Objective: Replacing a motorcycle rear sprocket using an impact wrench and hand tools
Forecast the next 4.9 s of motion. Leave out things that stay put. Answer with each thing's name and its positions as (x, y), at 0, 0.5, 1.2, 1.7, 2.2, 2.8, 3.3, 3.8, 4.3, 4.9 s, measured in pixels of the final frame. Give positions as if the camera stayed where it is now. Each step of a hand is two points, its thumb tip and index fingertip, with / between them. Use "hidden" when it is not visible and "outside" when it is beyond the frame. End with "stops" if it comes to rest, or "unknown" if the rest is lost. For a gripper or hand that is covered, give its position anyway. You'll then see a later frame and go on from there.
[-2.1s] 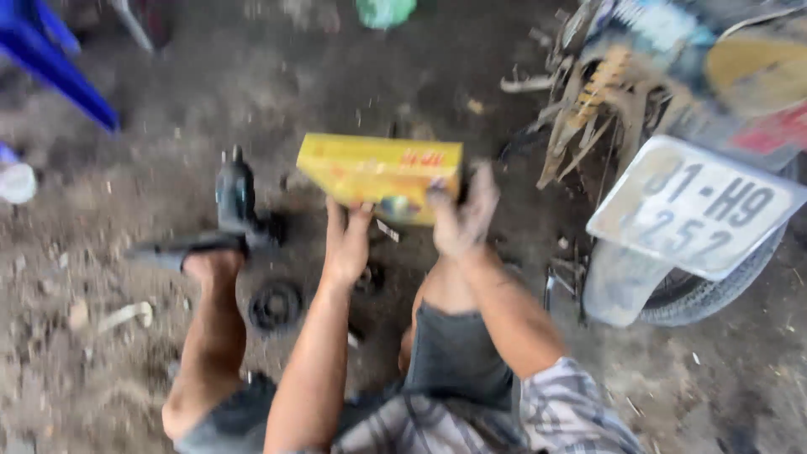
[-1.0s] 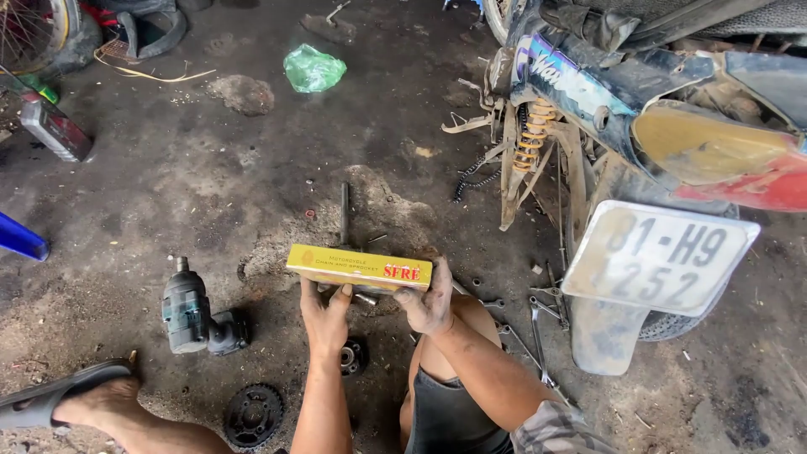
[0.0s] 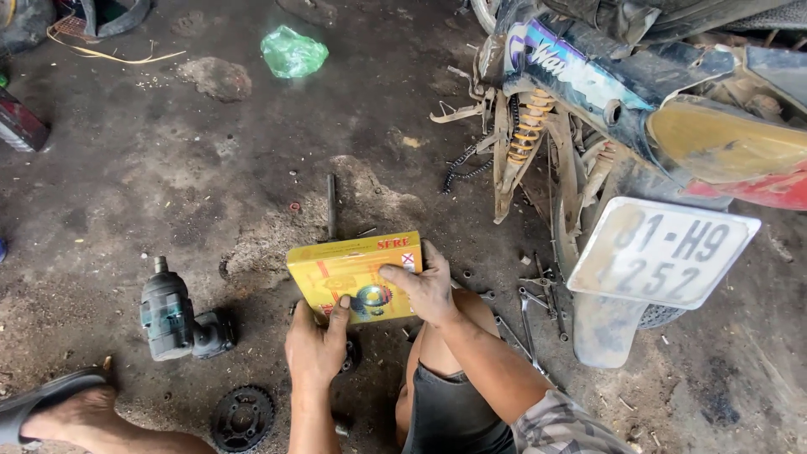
yellow sprocket kit box: (357, 277) (374, 291) (385, 306) (383, 304) (374, 277) (398, 221) (387, 233) (389, 226) (229, 333) (175, 438)
clear plastic wrap: hidden hidden hidden hidden (317, 245) (338, 278) (346, 310) (395, 326) (314, 333) (268, 413)
left hand: (346, 304)/(325, 310) (350, 306)/(335, 261) (353, 312)/(341, 287) (345, 295)/(339, 278) (284, 239)/(282, 246) (379, 414)/(374, 410) (350, 301)/(342, 328) (393, 374)/(370, 345) (180, 426)/(160, 383) outside
right hand: (385, 275)/(395, 259) (379, 290)/(392, 268) (353, 307)/(377, 285) (354, 298)/(376, 277) (385, 263)/(400, 238) (460, 222)/(438, 211) (454, 217)/(427, 219) (425, 219)/(401, 225) (310, 399)/(296, 354) outside

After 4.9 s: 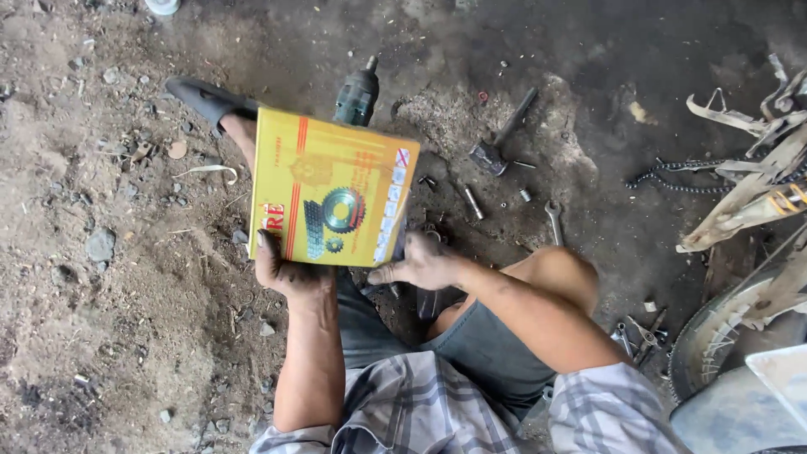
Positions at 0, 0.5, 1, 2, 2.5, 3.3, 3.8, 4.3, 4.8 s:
yellow sprocket kit box: (332, 189) (307, 250) (333, 267) (338, 243) (337, 238) (315, 251) (311, 260) stops
clear plastic wrap: (401, 233) (612, 61) (403, 53) hidden hidden hidden hidden hidden hidden
left hand: (257, 233)/(266, 200) (230, 299)/(244, 271) (287, 300)/(295, 277) (309, 279)/(296, 251) (294, 270)/(298, 251) (287, 256)/(290, 265) (327, 258)/(281, 238) (305, 276)/(303, 274) (321, 265)/(330, 276)
right hand: (379, 279)/(375, 258) (527, 96)/(543, 97) (361, 95)/(369, 53) (363, 194)/(374, 202) (381, 182)/(369, 194) (329, 267)/(334, 222) (322, 286)/(316, 247) (325, 302)/(323, 242) (316, 283)/(327, 243)

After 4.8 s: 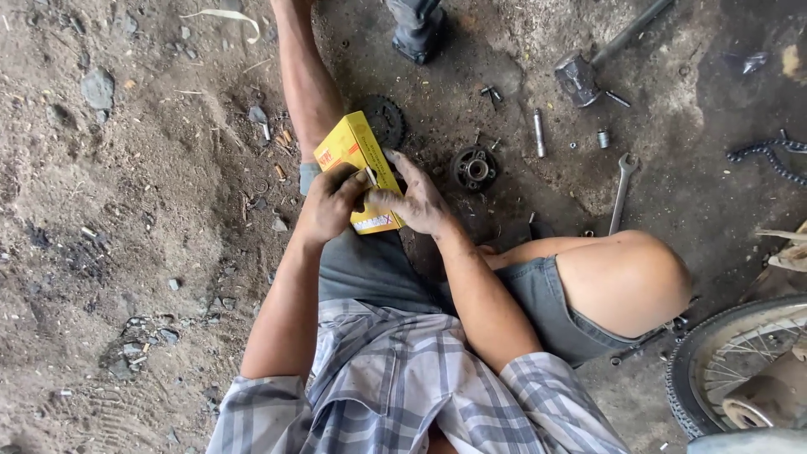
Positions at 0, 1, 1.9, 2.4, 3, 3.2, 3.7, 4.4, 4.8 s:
yellow sprocket kit box: (359, 170) (361, 178) (441, 118) (277, 55) (489, 15) stops
bagged drive chain: hidden hidden hidden (483, 159) (490, 169) (497, 190) (456, 169) (526, 115) (526, 115)
yellow-green plastic sprocket bag: hidden hidden hidden (501, 130) (502, 158) (514, 167) (368, 148) (441, 183) (483, 232)
gold rear sprocket: hidden hidden hidden hidden hidden (514, 169) (376, 160) (441, 185) (485, 233)
left hand: (362, 174)/(369, 189) (379, 184)/(382, 199) (418, 125)/(389, 104) (166, 80)/(175, 86) (474, 179)/(464, 145) (512, 184)/(503, 189) (346, 161)/(333, 144) (406, 214)/(413, 211) (458, 258)/(455, 261)
right hand: (354, 197)/(374, 148) (370, 207)/(403, 145) (472, 170)/(475, 141) (545, 175)/(519, 144) (540, 166)/(518, 150) (538, 174)/(523, 150) (496, 173)/(477, 169) (467, 160)/(453, 157) (523, 175)/(511, 177)

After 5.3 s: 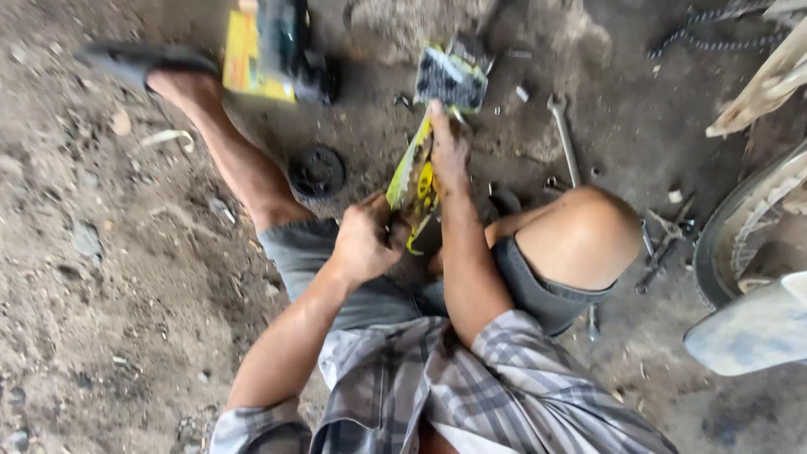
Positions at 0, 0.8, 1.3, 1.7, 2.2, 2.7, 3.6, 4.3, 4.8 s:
yellow-green plastic sprocket bag: (414, 183) (380, 200) (392, 223) (347, 167) (350, 125) (621, 29) (603, 18) stops
gold rear sprocket: (417, 184) (383, 200) (395, 231) (356, 170) (297, 157) (345, 105) (418, 127) stops
left hand: (405, 216)/(393, 229) (380, 238)/(375, 235) (354, 236)/(364, 230) (335, 189)/(329, 166) (279, 167)/(282, 164) (286, 100)/(320, 92) (396, 122)/(394, 123) (393, 139)/(390, 142) (395, 145)/(389, 144)
right hand: (430, 97)/(439, 110) (366, 128)/(367, 154) (359, 164)/(356, 180) (381, 111)/(363, 136) (380, 73)/(384, 94) (618, 29)/outside (444, 129)/(445, 130) (434, 119)/(436, 112) (437, 120)/(437, 111)

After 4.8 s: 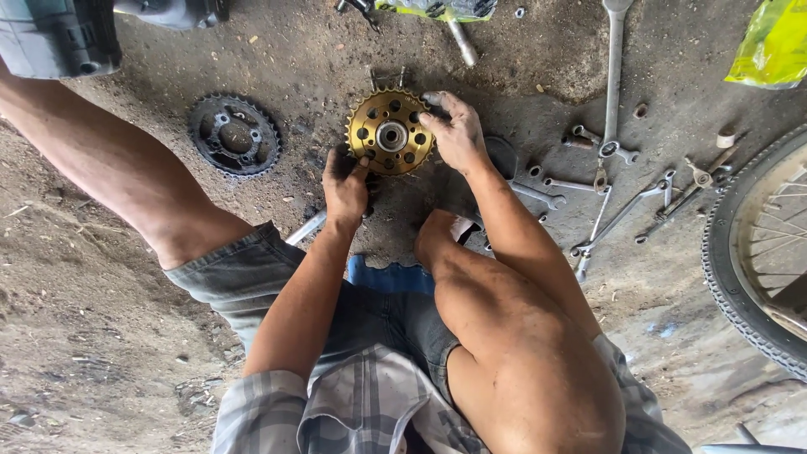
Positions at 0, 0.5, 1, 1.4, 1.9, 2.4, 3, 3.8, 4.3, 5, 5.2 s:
gold rear sprocket: (391, 134) (390, 131) (393, 134) (395, 137) (406, 156) (389, 137) (386, 132) (390, 121) stops
dark sprocket bolts: (359, 9) (359, 9) (359, 9) (359, 9) (359, 9) (359, 9) (359, 9) (359, 9) (369, 86) (382, 198) (382, 198)
left hand: (361, 154)/(352, 148) (362, 158)/(356, 141) (367, 157)/(351, 134) (369, 158)/(358, 155) (387, 190)/(387, 191) (363, 146)/(349, 137) (357, 151)/(351, 143) (348, 134)/(332, 119) (317, 49)/(321, 28) (397, 208)/(396, 196) (395, 207)/(392, 194)
right hand: (422, 118)/(422, 99) (422, 116)/(424, 98) (425, 120)/(427, 99) (426, 121)/(428, 108) (467, 116)/(439, 110) (417, 126)/(423, 111) (411, 113)/(420, 90) (428, 123)/(435, 95) (481, 127)/(479, 130) (404, 181)/(404, 179) (401, 191)/(401, 185)

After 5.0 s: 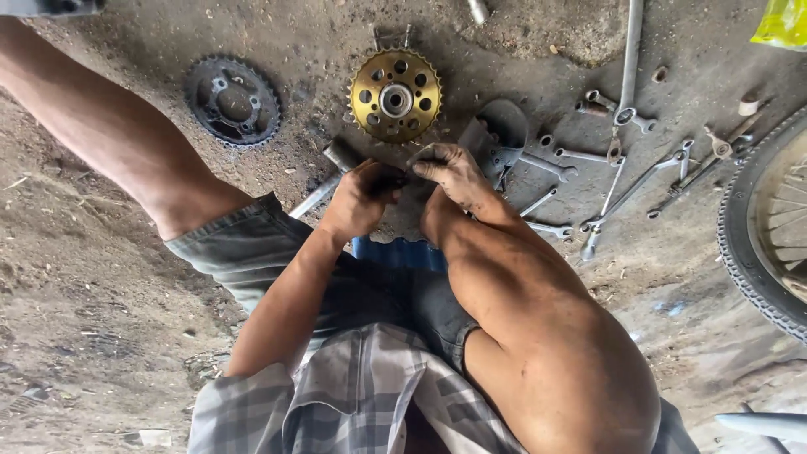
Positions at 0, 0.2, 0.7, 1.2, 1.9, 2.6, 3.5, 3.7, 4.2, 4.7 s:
dark sprocket bolts: (388, 183) (389, 183) (369, 181) (432, 126) (381, 183) (361, 125) (365, 110) (375, 109) (380, 107) (347, 106)
left hand: (404, 194)/(402, 181) (401, 193)/(398, 179) (367, 183)/(364, 166) (429, 120)/(434, 141) (413, 172)/(402, 170) (374, 127)/(375, 120) (373, 111)/(355, 93) (375, 128)/(359, 103) (376, 106)/(355, 84) (354, 121)/(343, 106)
right hand: (411, 166)/(411, 163) (408, 175)/(408, 170) (396, 169)/(390, 149) (456, 148)/(457, 138) (420, 169)/(423, 165) (406, 139)/(405, 133) (406, 131)/(409, 122) (406, 130)/(412, 125) (434, 57)/(438, 48) (424, 101)/(429, 93)

